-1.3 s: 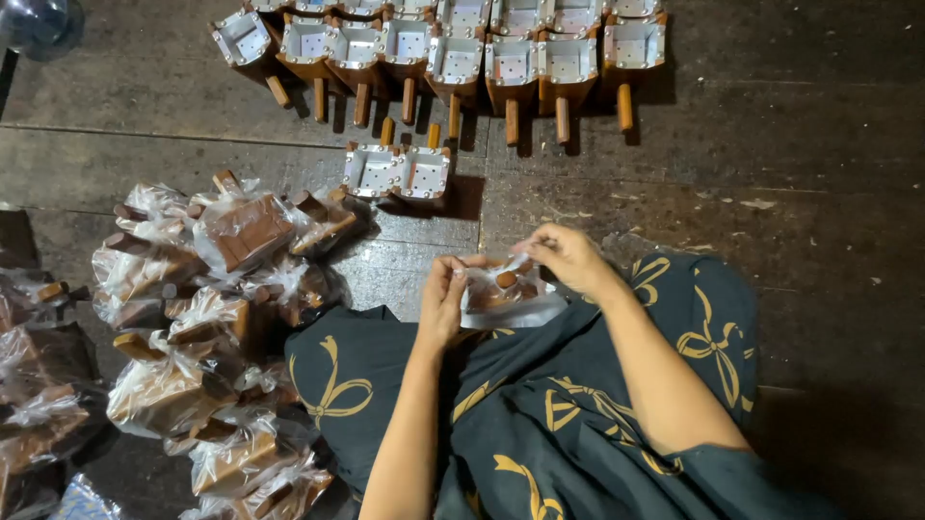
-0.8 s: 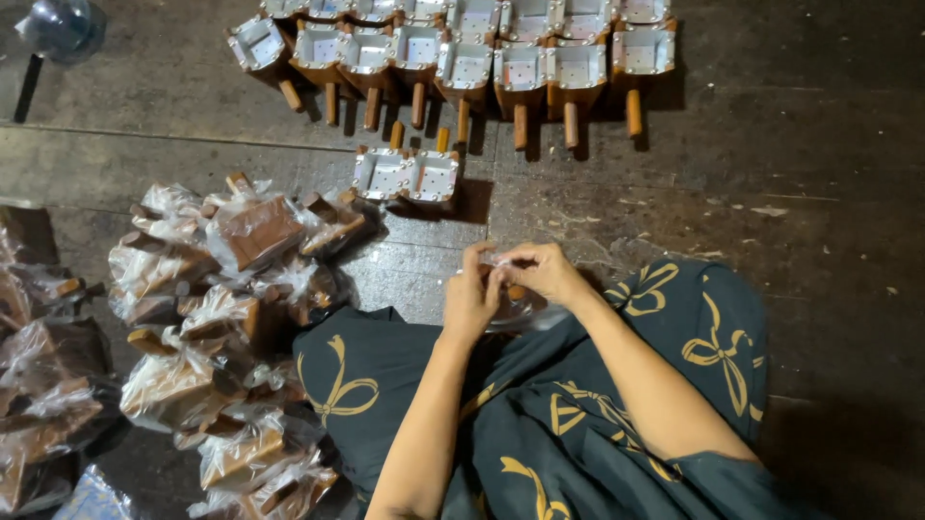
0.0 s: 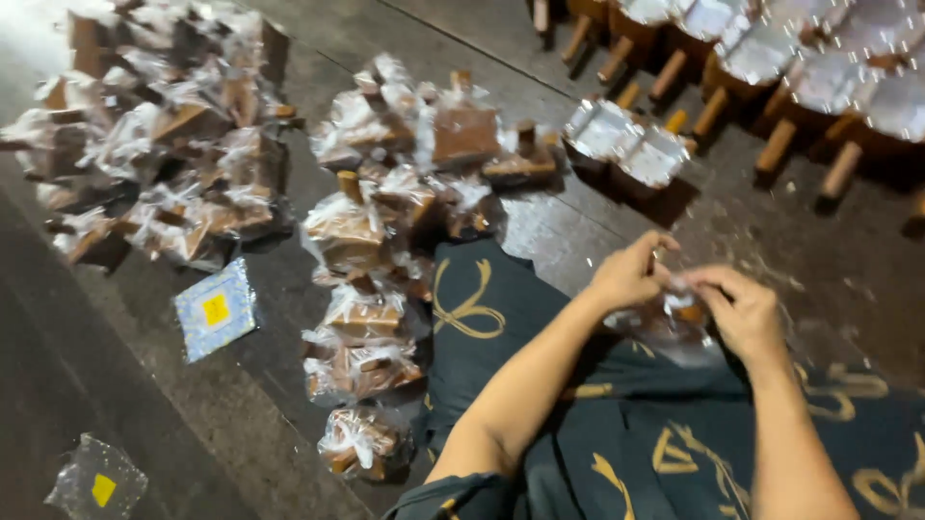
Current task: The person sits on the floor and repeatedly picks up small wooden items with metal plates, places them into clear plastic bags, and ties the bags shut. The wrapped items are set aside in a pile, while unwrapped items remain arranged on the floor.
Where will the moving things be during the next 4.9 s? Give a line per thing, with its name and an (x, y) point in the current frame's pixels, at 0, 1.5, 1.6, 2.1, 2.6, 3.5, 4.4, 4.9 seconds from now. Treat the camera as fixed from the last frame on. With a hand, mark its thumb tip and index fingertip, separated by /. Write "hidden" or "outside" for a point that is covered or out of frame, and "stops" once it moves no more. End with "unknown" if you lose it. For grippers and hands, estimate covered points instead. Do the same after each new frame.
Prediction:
wooden item in tied clear bag: (676, 313) (674, 312) (670, 309) (585, 217) (538, 212) stops
clear plastic bag: hidden hidden hidden (639, 302) (647, 291) (749, 281) (725, 272) (721, 291)
left hand: (656, 286)/(674, 251) (640, 293)/(664, 269) (669, 320)/(693, 293) (568, 223)/(582, 202) (640, 265)/(629, 209) (687, 317)/(687, 303) (689, 292)/(678, 270) (683, 275)/(681, 271)
right hand: (696, 285)/(687, 283) (723, 289)/(716, 275) (747, 297)/(734, 278) (671, 293)/(677, 293) (666, 297)/(655, 296) (839, 273)/(821, 273) (791, 278)/(788, 275) (802, 284)/(789, 271)

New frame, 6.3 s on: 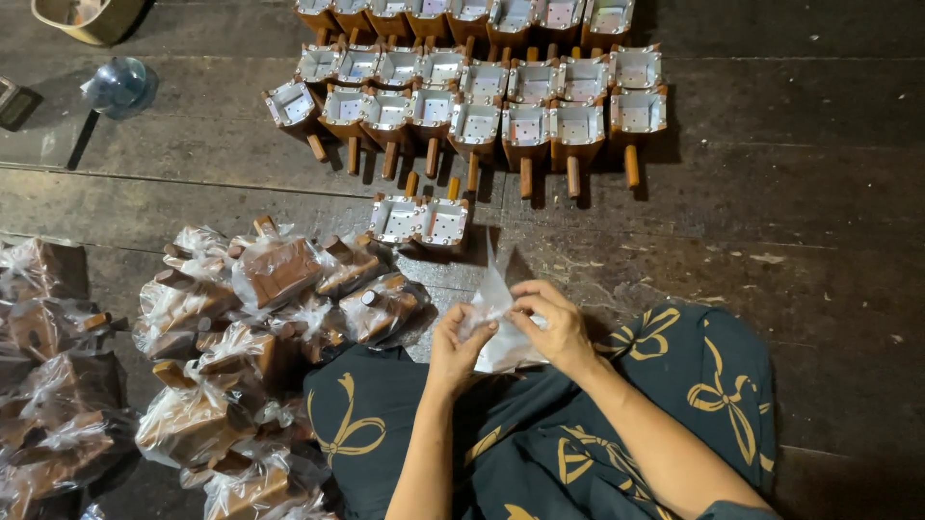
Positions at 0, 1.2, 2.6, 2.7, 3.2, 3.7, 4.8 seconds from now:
wooden item with metal plate: (444, 224) (444, 224) (444, 224) (444, 224) (511, 252) (472, 341) (495, 334)
clear plastic bag: (493, 300) (495, 321) (471, 373) (474, 372) (473, 354) (448, 380) (475, 343)
left hand: (503, 324)/(489, 321) (446, 324)/(453, 312) (435, 408)/(429, 399) (440, 406)/(432, 397) (417, 375)/(414, 353) (408, 378)/(395, 353) (476, 372)/(460, 347)
right hand: (510, 312)/(512, 312) (536, 297)/(535, 304) (533, 256)/(508, 241) (556, 287)/(507, 256) (558, 269)/(553, 272) (503, 359)/(517, 350) (507, 343)/(518, 325)

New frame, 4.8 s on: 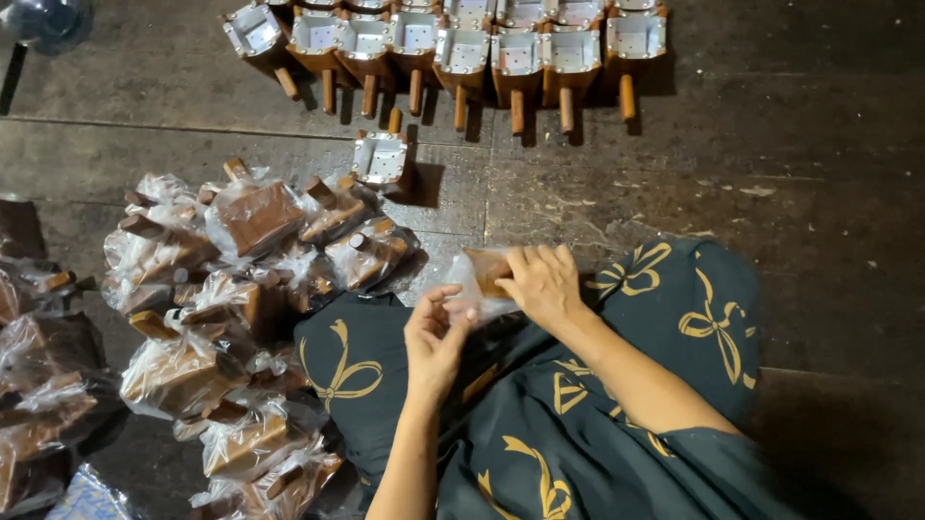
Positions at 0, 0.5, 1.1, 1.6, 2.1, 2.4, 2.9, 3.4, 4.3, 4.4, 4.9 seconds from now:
wooden item with metal plate: (491, 274) (511, 280) (512, 271) (512, 271) (514, 276) (514, 275) (508, 282) stops
clear plastic bag: (471, 285) (512, 276) (502, 266) (503, 272) (506, 269) (506, 271) (500, 279) stops
left hand: (475, 311)/(458, 287) (521, 294)/(506, 263) (450, 274)/(451, 278) (445, 239)/(454, 246) (496, 253)/(494, 234) (505, 262)/(497, 226) (484, 257)/(469, 237) (486, 261)/(479, 230) (452, 258)/(452, 260) (444, 263)/(443, 266) (456, 261)/(462, 267)
right hand: (502, 285)/(514, 266) (553, 254)/(556, 263) (555, 242)/(558, 241) (535, 226)/(537, 224) (512, 229)/(507, 229) (499, 247)/(498, 263) (499, 258)/(495, 261) (498, 262)/(493, 253) (519, 246)/(513, 244) (534, 250)/(530, 246) (544, 257)/(545, 261)

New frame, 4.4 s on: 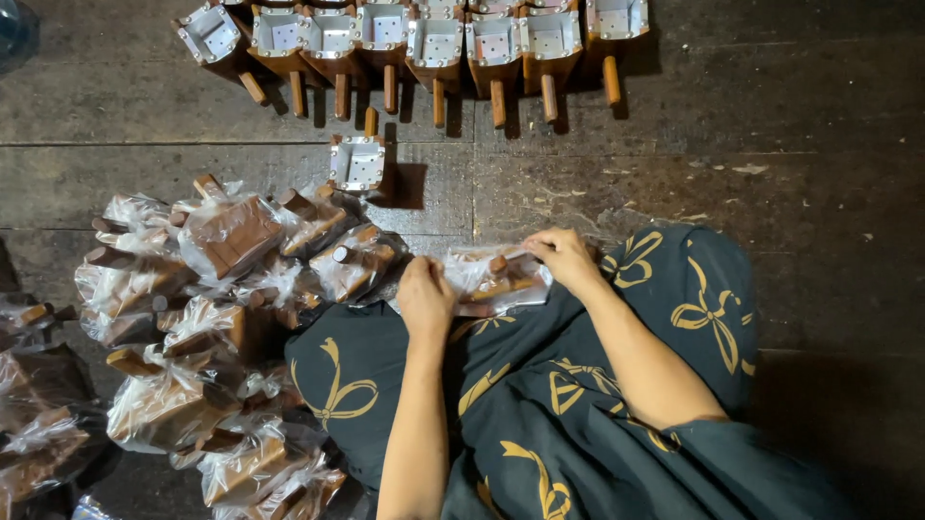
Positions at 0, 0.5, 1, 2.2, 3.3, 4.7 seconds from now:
wooden item with metal plate: (496, 280) (498, 283) (498, 283) (492, 292) (491, 287) (268, 249)
clear plastic bag: (487, 276) (493, 278) (493, 278) (486, 289) (487, 283) (268, 248)
left hand: (436, 268)/(434, 270) (446, 268)/(454, 273) (481, 268)/(482, 256) (468, 256)/(459, 240) (479, 260)/(477, 246) (256, 263)/(239, 233)
right hand: (527, 246)/(522, 243) (537, 253)/(539, 257) (497, 233)/(503, 225) (494, 256)/(483, 266) (486, 256)/(489, 251) (520, 246)/(512, 238)

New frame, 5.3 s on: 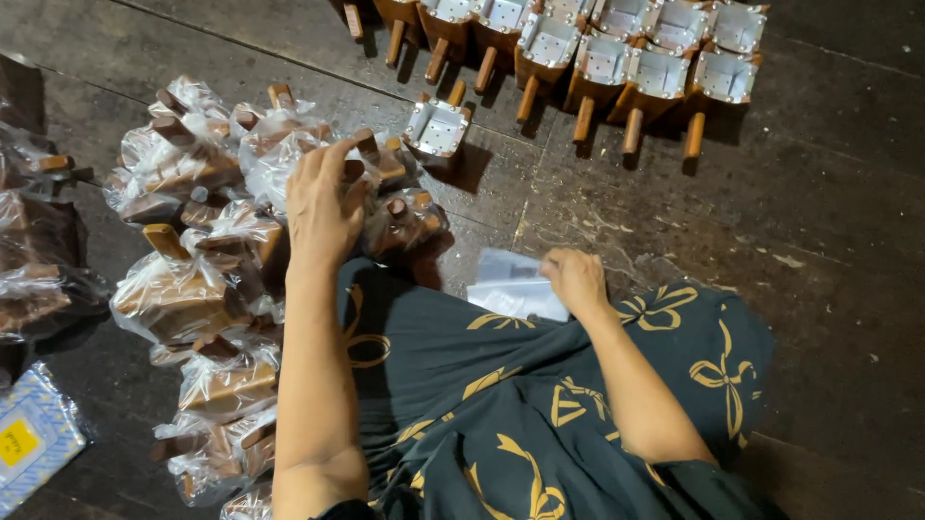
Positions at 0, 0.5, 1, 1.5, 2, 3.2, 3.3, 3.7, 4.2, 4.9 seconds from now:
clear plastic bag: (327, 179) (309, 171) stops
clear plastic bag: (515, 277) (510, 278) (564, 278) (551, 283) (576, 286) (621, 276) (649, 274) (591, 291) (607, 281) (545, 280)
left hand: (366, 190)/(355, 147) (517, 286)/(511, 216) (513, 310)/(512, 269) (560, 290)/(569, 250) (543, 298)/(553, 286) (555, 297)/(554, 296) (539, 298)/(548, 293) (599, 330)/(597, 259) (462, 287)/(532, 273) (545, 280)/(531, 274)
right hand: (540, 268)/(544, 267) (536, 285)/(535, 272) (627, 237)/(629, 239) (570, 267)/(569, 268) (585, 275)/(596, 241) (679, 233)/(679, 235) (745, 231)/(744, 239) (627, 288)/(614, 279) (701, 248)/(709, 248) (547, 292)/(554, 281)

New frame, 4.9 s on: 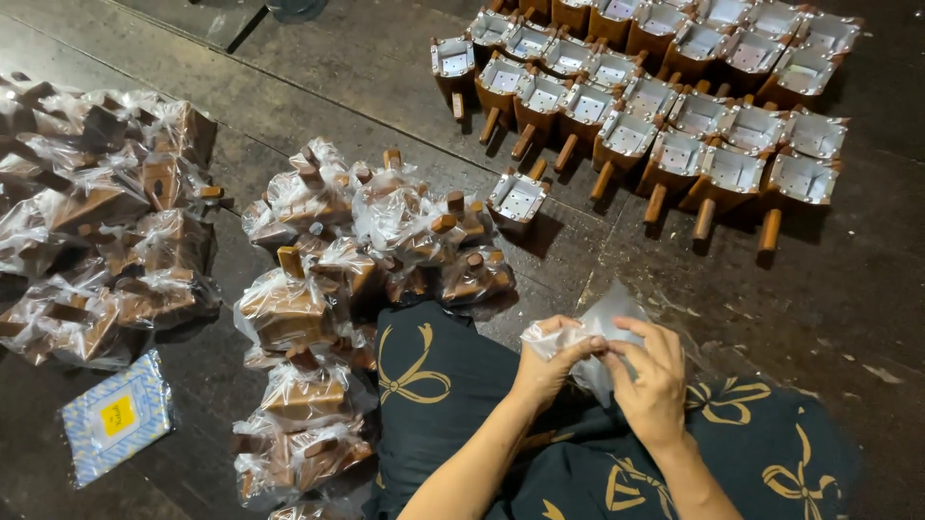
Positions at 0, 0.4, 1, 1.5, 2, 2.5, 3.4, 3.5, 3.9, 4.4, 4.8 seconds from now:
wooden item with metal plate: (516, 201) (516, 201) (516, 201) (516, 201) (516, 201) (516, 201) (516, 201) (516, 201) (521, 194) (598, 235) (672, 285)
clear plastic bag: (600, 339) (585, 334) (586, 336) (565, 314) (570, 305) (536, 263) (612, 297) (581, 319) (560, 313) (565, 325) (588, 321)
stack of flat plastic bags: (554, 334) (554, 334) (554, 334) (554, 334) (554, 334) (595, 342) (640, 323) stops
left hand: (600, 340)/(586, 334) (601, 343)/(589, 325) (587, 338)/(564, 321) (539, 310)/(546, 302) (512, 292)/(516, 285) (477, 256)/(484, 229) (569, 308)/(573, 306) (548, 334)/(554, 322) (552, 329)/(556, 326) (544, 340)/(552, 331) (553, 307)/(555, 302)
right hand: (601, 352)/(608, 343) (605, 336)/(609, 334) (626, 332)/(628, 336) (629, 332)/(656, 311) (647, 322)/(651, 300) (599, 328)/(601, 314) (645, 363)/(654, 347) (636, 389)/(644, 366) (526, 211)/(525, 206) (594, 258)/(581, 229) (650, 299)/(659, 297)

